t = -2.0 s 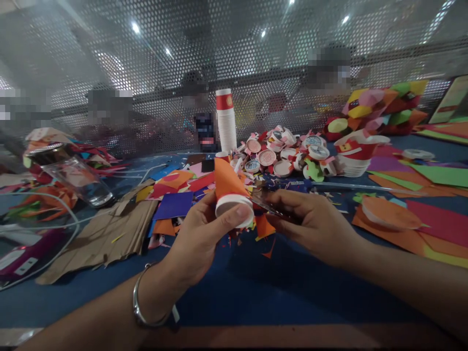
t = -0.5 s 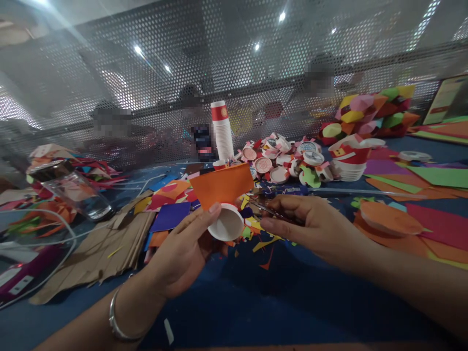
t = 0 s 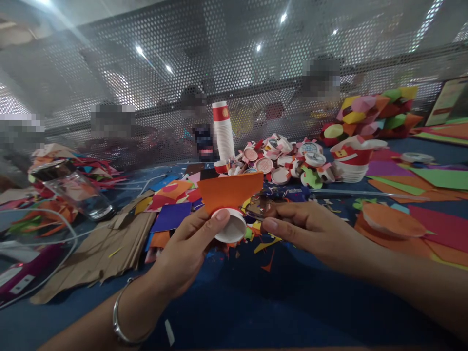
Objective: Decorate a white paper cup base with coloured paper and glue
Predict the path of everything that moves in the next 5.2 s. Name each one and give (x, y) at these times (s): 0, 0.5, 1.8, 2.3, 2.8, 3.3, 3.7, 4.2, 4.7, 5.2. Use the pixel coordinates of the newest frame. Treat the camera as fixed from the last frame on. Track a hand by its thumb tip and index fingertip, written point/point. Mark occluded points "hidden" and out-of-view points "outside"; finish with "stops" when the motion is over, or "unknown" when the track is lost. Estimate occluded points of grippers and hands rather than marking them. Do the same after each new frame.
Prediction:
white paper cup base: (229, 225) (236, 235) (234, 234) (240, 238) (239, 241) (237, 236) (238, 232) stops
orange paper sheet: (231, 191) (246, 202) (235, 199) (240, 201) (241, 204) (247, 200) (249, 196) (250, 194) (252, 196) (258, 200)
left hand: (233, 209)/(241, 213) (239, 218)/(246, 230) (234, 214)/(245, 226) (240, 219)/(252, 228) (244, 222)/(255, 236) (240, 220)/(244, 220) (238, 217)/(242, 219) (234, 215)/(237, 225) stops
right hand: (260, 221)/(267, 240) (258, 231)/(250, 241) (257, 227)/(267, 243) (257, 229)/(264, 244) (254, 234)/(264, 250) (256, 230)/(272, 249) (257, 226)/(280, 247) (258, 226)/(281, 247) (258, 224)/(279, 245) (256, 230)/(285, 244)

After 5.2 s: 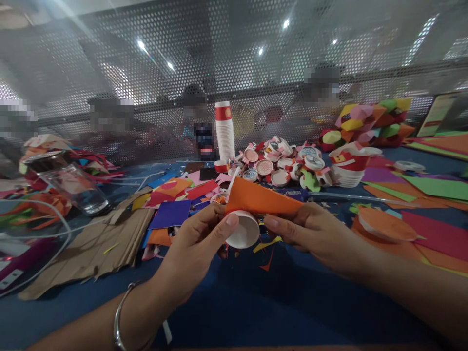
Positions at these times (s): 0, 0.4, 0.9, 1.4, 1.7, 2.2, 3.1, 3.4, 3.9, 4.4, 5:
white paper cup base: (242, 229) (244, 234) (244, 233) (238, 230) (238, 230) (233, 227) (237, 225) (241, 226) (242, 226) (239, 226) (242, 229)
left hand: (238, 215)/(240, 224) (241, 216)/(246, 224) (241, 216)/(247, 223) (244, 218)/(246, 224) (240, 213)/(245, 227) (238, 214)/(239, 217) (233, 210)/(239, 221) (237, 215)/(241, 227) (240, 216)/(240, 234) (237, 216)/(231, 234) (239, 220)/(237, 236)
right hand: (259, 228)/(286, 243) (258, 227)/(273, 236) (259, 227)/(273, 236) (259, 221)/(281, 246) (260, 220)/(285, 243) (258, 225)/(285, 245) (258, 224)/(284, 244) (260, 223)/(278, 242) (261, 223)/(279, 242) (262, 222)/(279, 243) (263, 223)/(283, 245)

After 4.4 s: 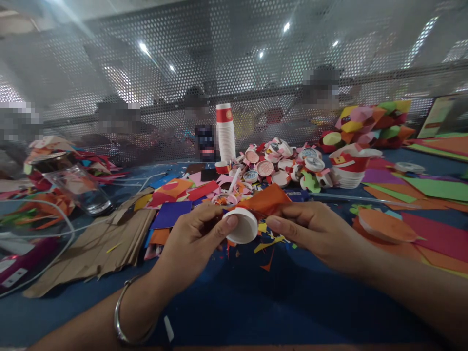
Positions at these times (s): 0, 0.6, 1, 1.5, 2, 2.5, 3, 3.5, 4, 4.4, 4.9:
white paper cup base: (241, 225) (243, 229) (244, 232) (244, 236) (243, 236) (244, 237) (245, 240) (245, 242) (244, 220) (247, 230) (254, 228)
orange paper sheet: (267, 202) (269, 204) (266, 205) (263, 207) (264, 209) (230, 256) stops
small metal snip scissors: hidden hidden hidden hidden hidden (255, 216) (255, 222) (254, 221) (264, 202) (262, 207) (266, 205)
left hand: (238, 215)/(232, 234) (240, 220)/(238, 235) (242, 222)/(227, 246) (243, 224)/(242, 237) (243, 225)/(242, 236) (245, 226)/(241, 238) (247, 229)/(248, 233) (248, 232)/(252, 234) (241, 226)/(243, 216) (240, 234)/(249, 217) (257, 251)/(241, 197)
right hand: (263, 222)/(280, 243) (263, 222)/(284, 244) (262, 224)/(286, 245) (261, 223)/(280, 244) (260, 227)/(277, 247) (262, 221)/(289, 240) (261, 228)/(274, 247) (260, 228)/(272, 247) (264, 208)/(276, 228) (260, 215)/(271, 229) (258, 219)/(270, 225)

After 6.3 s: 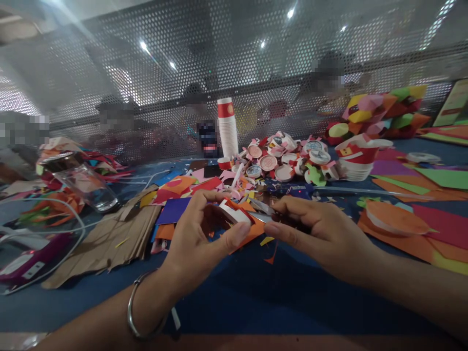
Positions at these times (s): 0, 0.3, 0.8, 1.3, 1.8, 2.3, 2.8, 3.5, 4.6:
white paper cup base: (235, 214) (234, 213) (239, 219) (241, 219) (238, 218) (235, 206) (244, 214) (240, 211) (228, 205)
small metal snip scissors: (266, 212) (265, 211) (260, 217) (260, 218) (264, 213) (265, 196) (263, 199) (268, 191) (283, 180)
left hand: (248, 224)/(231, 203) (249, 220)/(227, 206) (254, 232)/(234, 212) (257, 236)/(237, 212) (253, 227)/(239, 205) (227, 198)/(240, 202) (234, 202)/(251, 205) (232, 199)/(245, 203) (232, 202)/(243, 209)
right hand: (262, 227)/(277, 234) (262, 225)/(280, 236) (261, 230)/(276, 244) (261, 231)/(273, 250) (263, 226)/(279, 241) (265, 203)/(277, 221) (262, 205)/(270, 221) (266, 202)/(275, 212) (278, 194)/(278, 197)

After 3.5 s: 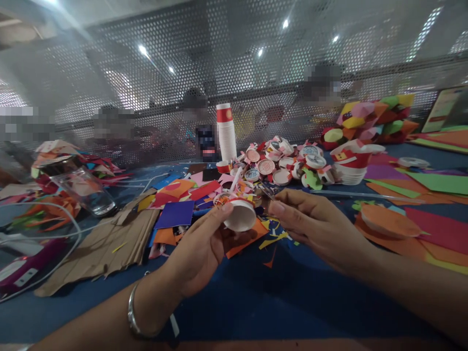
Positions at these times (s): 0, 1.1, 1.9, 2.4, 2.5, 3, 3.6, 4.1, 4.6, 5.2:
white paper cup base: (239, 214) (228, 209) (239, 211) (272, 217) (281, 221) (281, 221) (284, 221) (297, 253) (308, 261) (308, 261)
orange paper sheet: (246, 238) (246, 238) (246, 238) (246, 238) (246, 238) (246, 238) (246, 238) (246, 238) (248, 228) (261, 229)
small metal snip scissors: (268, 195) (282, 185) (279, 190) (279, 187) (278, 188) (292, 176) (297, 172) (310, 176) (316, 179) (286, 186)
left hand: (232, 203)/(245, 207) (232, 206)/(243, 213) (227, 204)/(247, 206) (249, 220)/(243, 207) (255, 227)/(249, 211) (264, 243)/(261, 225) (302, 239)/(290, 208) (321, 274)/(309, 227) (240, 213)/(236, 216) (252, 224)/(247, 224)
right hand: (266, 207)/(274, 216) (277, 198)/(277, 202) (269, 198)/(270, 205) (268, 193)/(278, 206) (273, 189)/(285, 203) (285, 175)/(302, 190) (290, 179)/(307, 183) (300, 184)/(310, 184) (306, 185)/(321, 186) (283, 192)/(299, 197)

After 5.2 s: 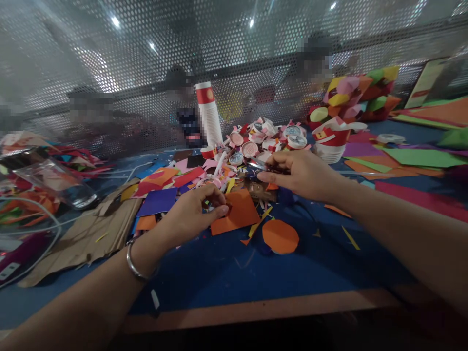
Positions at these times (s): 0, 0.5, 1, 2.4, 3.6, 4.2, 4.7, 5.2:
orange paper sheet: (236, 212) (237, 214) (232, 199) (203, 175) (220, 177) (202, 178) (224, 187) (229, 176)
small metal snip scissors: (260, 169) (249, 177) (257, 170) (238, 192) (246, 191) (238, 194) (257, 173) (261, 164)
left hand: (228, 208)/(224, 208) (231, 206)/(229, 187) (231, 191)/(226, 189) (194, 165)/(188, 170) (214, 173)/(206, 175) (196, 165)/(193, 170) (219, 176)/(214, 178) (233, 205)/(228, 191)
right hand: (257, 175)/(273, 179) (248, 186)/(264, 187) (254, 178)/(262, 178) (233, 195)/(248, 207) (231, 202)/(247, 211) (235, 191)/(254, 205) (240, 181)/(253, 182) (246, 173)/(266, 182)

